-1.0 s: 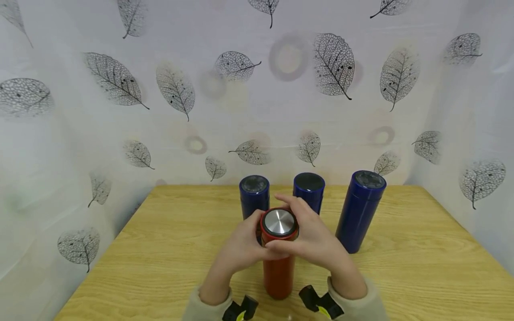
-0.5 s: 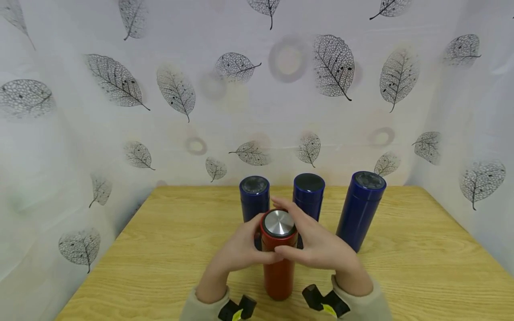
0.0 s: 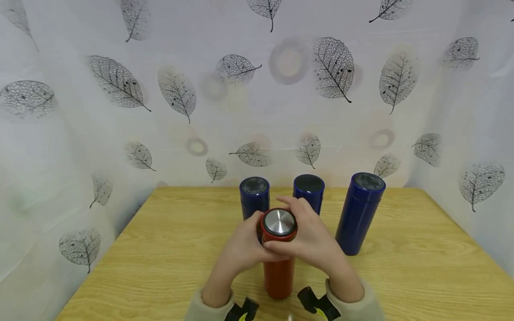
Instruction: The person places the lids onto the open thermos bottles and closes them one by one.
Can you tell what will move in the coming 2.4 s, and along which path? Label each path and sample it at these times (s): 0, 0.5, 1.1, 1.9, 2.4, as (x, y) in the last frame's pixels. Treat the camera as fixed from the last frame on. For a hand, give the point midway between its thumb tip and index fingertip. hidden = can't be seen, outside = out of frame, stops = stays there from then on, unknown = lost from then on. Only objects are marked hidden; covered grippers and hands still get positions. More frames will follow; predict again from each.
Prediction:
red thermos bottle: (279, 267) (278, 268) (278, 270) (259, 259) hidden
red thermos lid with silver top: (279, 225) (279, 226) (280, 226) (255, 217) hidden
left hand: (281, 238) (280, 236) (282, 239) (259, 226) unknown

